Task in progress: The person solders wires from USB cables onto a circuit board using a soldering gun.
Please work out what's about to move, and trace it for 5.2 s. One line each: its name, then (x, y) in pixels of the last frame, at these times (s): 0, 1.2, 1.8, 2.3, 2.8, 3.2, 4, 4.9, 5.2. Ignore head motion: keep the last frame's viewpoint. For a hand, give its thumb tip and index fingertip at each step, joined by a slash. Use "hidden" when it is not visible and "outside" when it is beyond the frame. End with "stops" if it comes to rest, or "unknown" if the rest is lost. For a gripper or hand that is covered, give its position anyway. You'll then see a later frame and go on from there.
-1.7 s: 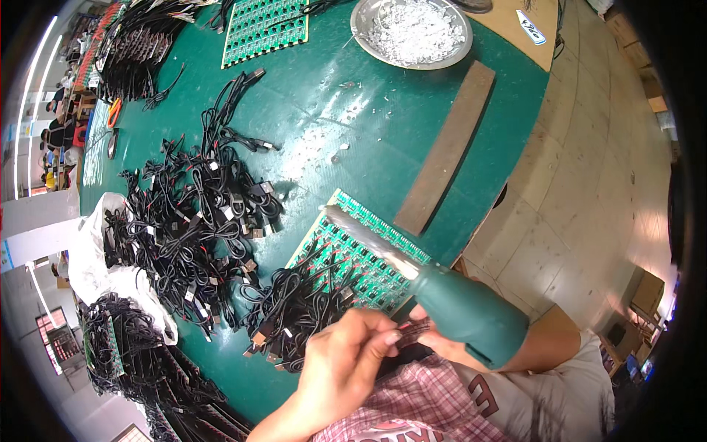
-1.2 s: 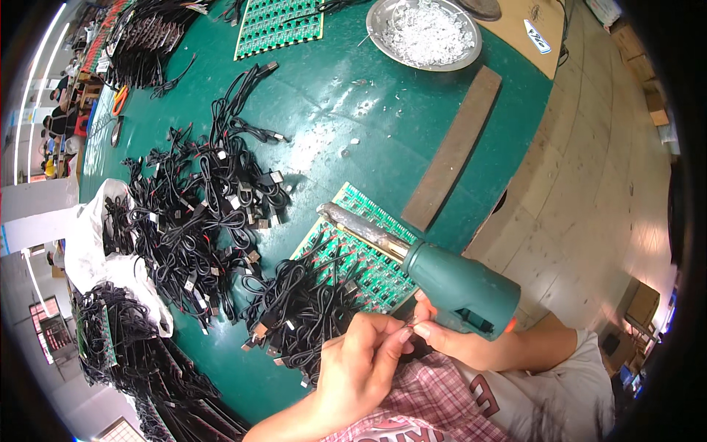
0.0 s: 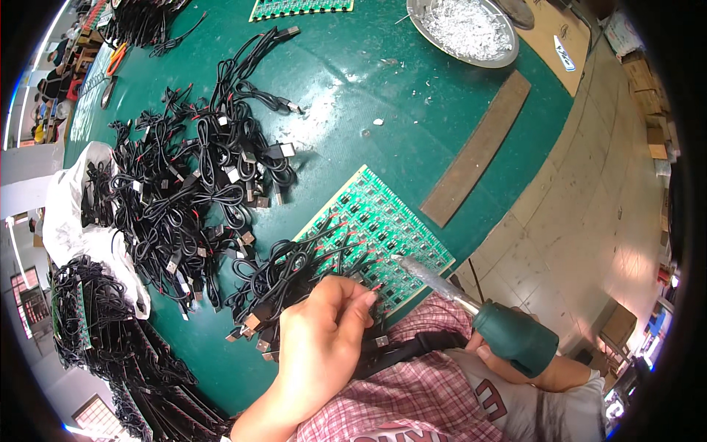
green soldering gun: (506, 333) (505, 334) (548, 293) (489, 298) (431, 273) (501, 337) (498, 338) (570, 262) (507, 333)
bundled black USB cable: (373, 337) (372, 328) (372, 326) (381, 338) (387, 340) (381, 333) (378, 334) (375, 333) (371, 334)
left hand: (366, 297)/(361, 301) (363, 276)/(355, 278) (368, 275)/(358, 274) (381, 300)/(372, 297) (383, 308)/(375, 301) (375, 277)/(362, 278) (376, 274)/(362, 273) stops
right hand: (467, 354)/(469, 338) (475, 360)/(474, 333) (506, 316)/(509, 301) (436, 338)/(432, 303) (399, 309)/(407, 268) (472, 348)/(466, 340) (467, 366)/(471, 334) (516, 286)/(519, 255) (470, 354)/(464, 347)

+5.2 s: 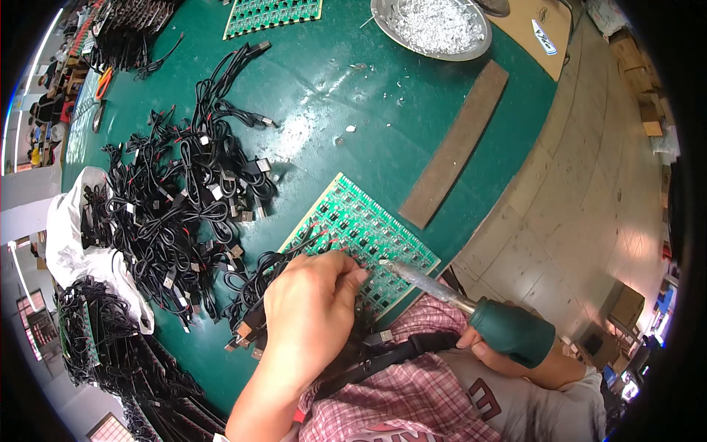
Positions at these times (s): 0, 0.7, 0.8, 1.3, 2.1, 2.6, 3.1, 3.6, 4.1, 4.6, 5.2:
green soldering gun: (504, 328) (499, 335) (499, 335) (505, 334) (498, 248) (488, 226) (491, 228) (495, 226) (497, 216) (497, 215) (515, 222)
bundled black USB cable: (362, 337) (361, 338) (361, 338) (360, 338) (368, 332) (339, 334) (332, 331) stops
bundled black USB cable: (231, 69) (231, 69) (231, 69) (231, 69) (231, 69) (231, 69) (234, 68) (284, 65) (285, 66) (287, 142) (89, 153)
bundled black USB cable: (207, 93) (207, 93) (207, 93) (207, 93) (207, 93) (207, 93) (215, 78) (229, 116) (232, 105) stops
left hand: (359, 277)/(347, 274) (365, 281)/(354, 277) (365, 281)/(355, 278) (366, 279)/(352, 278) (372, 342)/(369, 314) (326, 365)/(314, 341) (236, 72)/(221, 53) (202, 126)/(195, 95) (275, 132)/(301, 115) (277, 156)/(291, 140) unknown
right hand: (467, 351)/(461, 345) (468, 352)/(464, 338) (471, 351)/(466, 339) (464, 356)/(465, 338) (454, 296)/(440, 269) (448, 283)/(442, 245) (449, 279)/(443, 240) (455, 279)/(447, 240) (461, 266)/(450, 233) (465, 263)/(450, 227) (489, 272)/(474, 235)

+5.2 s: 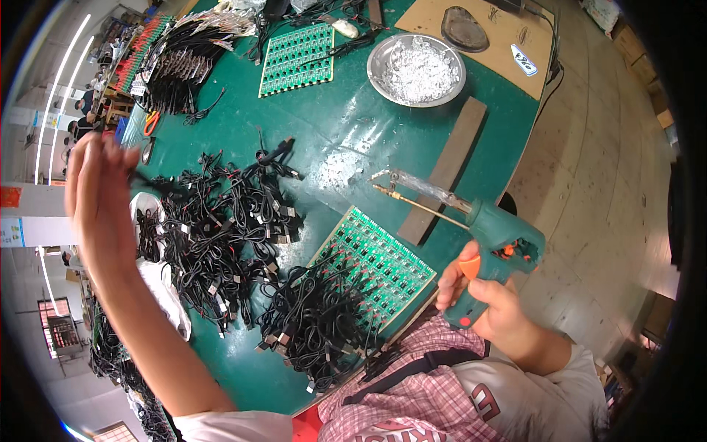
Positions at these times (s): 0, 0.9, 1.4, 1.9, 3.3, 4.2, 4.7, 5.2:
green soldering gun: (500, 234) (421, 301) (439, 286) (443, 274) (443, 284) (513, 331) stops
bundled black USB cable: (152, 183) (401, 351) (400, 349) (399, 346) (404, 355) (353, 346) (329, 340) (328, 340)
left hand: (89, 157)/(102, 144) (395, 335)/(387, 330) (391, 332)/(384, 328) (391, 330)/(385, 328) (393, 322)/(385, 320) unknown
right hand: (479, 281)/(466, 250) (405, 338)/(408, 295) (408, 335)/(404, 307) (406, 323)/(407, 312) (410, 326)/(413, 314) (486, 351)/(482, 343) (493, 349)/(487, 346) (479, 361)/(477, 343)

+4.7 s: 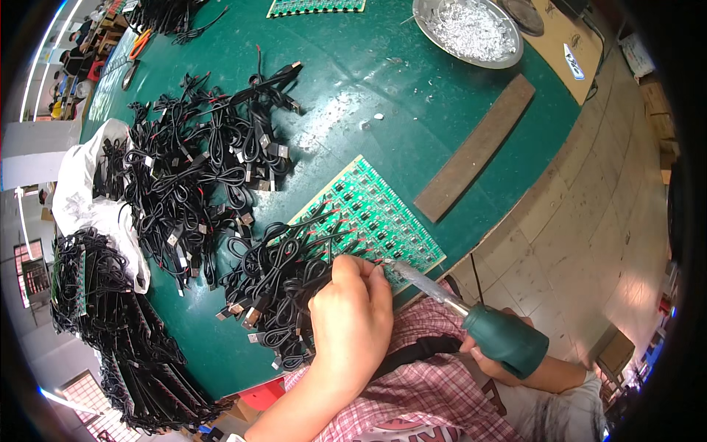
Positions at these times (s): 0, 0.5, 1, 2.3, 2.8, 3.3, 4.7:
green soldering gun: (499, 335) (504, 335) (509, 333) (500, 341) (510, 331) (512, 283) (487, 235)
bundled black USB cable: (306, 315) (306, 314) (306, 315) (304, 313) (305, 312) (311, 296) hidden
bundled black USB cable: (271, 85) (271, 85) (271, 85) (271, 85) (271, 85) (271, 85) (182, 69)
left hand: (374, 271)/(364, 275) (373, 271)/(363, 275) (373, 271)/(363, 275) (378, 276)/(368, 276) (377, 276)/(367, 276) (376, 292)/(362, 276) (135, 57)/(132, 53)
right hand: (477, 348)/(472, 344) (461, 358)/(463, 339) (464, 353)/(461, 342) (466, 361)/(464, 345) (468, 354)/(465, 346) (462, 327)/(451, 305) (449, 278)/(443, 247)

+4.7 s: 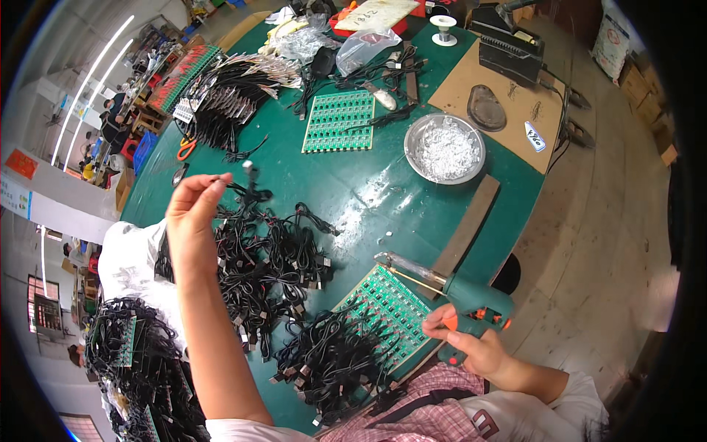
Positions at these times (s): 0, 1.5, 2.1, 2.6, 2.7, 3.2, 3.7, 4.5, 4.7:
green soldering gun: (475, 299) (464, 343) (506, 380) (508, 387) (507, 387) (515, 382) (505, 385) (510, 380) (513, 378)
bundled black USB cable: (247, 192) (421, 392) (342, 374) stops
left hand: (218, 182)/(215, 178) (417, 374)/(412, 375) (398, 346)/(389, 348) stops
right hand: (450, 335)/(443, 314) (429, 374)/(433, 367) (479, 396)/(476, 389) (486, 401)/(483, 397) (486, 400)/(482, 396) (487, 399)/(482, 393) (480, 409)/(476, 394) stops

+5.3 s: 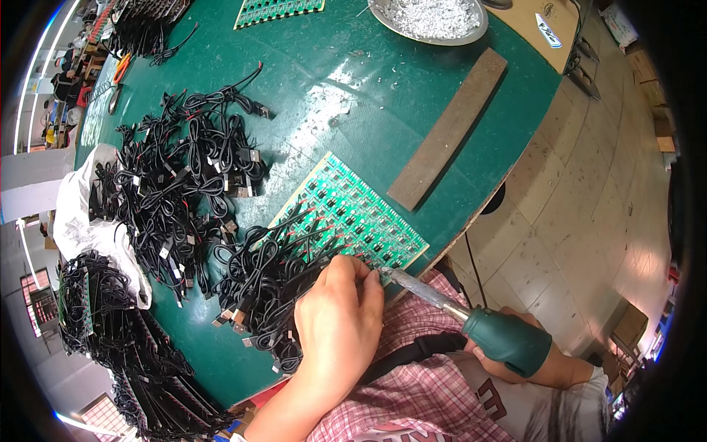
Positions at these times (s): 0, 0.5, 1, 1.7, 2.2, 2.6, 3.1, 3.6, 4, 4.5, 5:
green soldering gun: (500, 337) (512, 328) (529, 68) (528, 167) (535, 213) (465, 286) (437, 295) (454, 282) (511, 301) (502, 336) (503, 337)
bundled black USB cable: (294, 316) (296, 315) (304, 299) hidden hidden hidden hidden hidden hidden hidden hidden
bundled black USB cable: (209, 101) (209, 101) (209, 101) (228, 108) (135, 99) (352, 340) (394, 348) (404, 348) (361, 296) (361, 279) (362, 279)
left hand: (370, 277)/(358, 281) (373, 278)/(360, 281) (380, 270)/(365, 271) (264, 86)/(258, 73) (44, 148)/(47, 129) (365, 335)/(341, 301) (384, 336)/(376, 326) (391, 342)/(390, 336) (372, 288)/(363, 284) (369, 282)/(358, 277) (368, 283)/(358, 276)
right hand: (479, 348)/(474, 345) (469, 351)/(471, 331) (507, 112)/(505, 91) (498, 199)/(500, 170) (492, 249)/(491, 212) (425, 325)/(420, 302) (405, 331)/(400, 299) (414, 332)/(411, 305) (461, 336)/(452, 320) (476, 353)/(471, 337) (476, 354)/(474, 340)

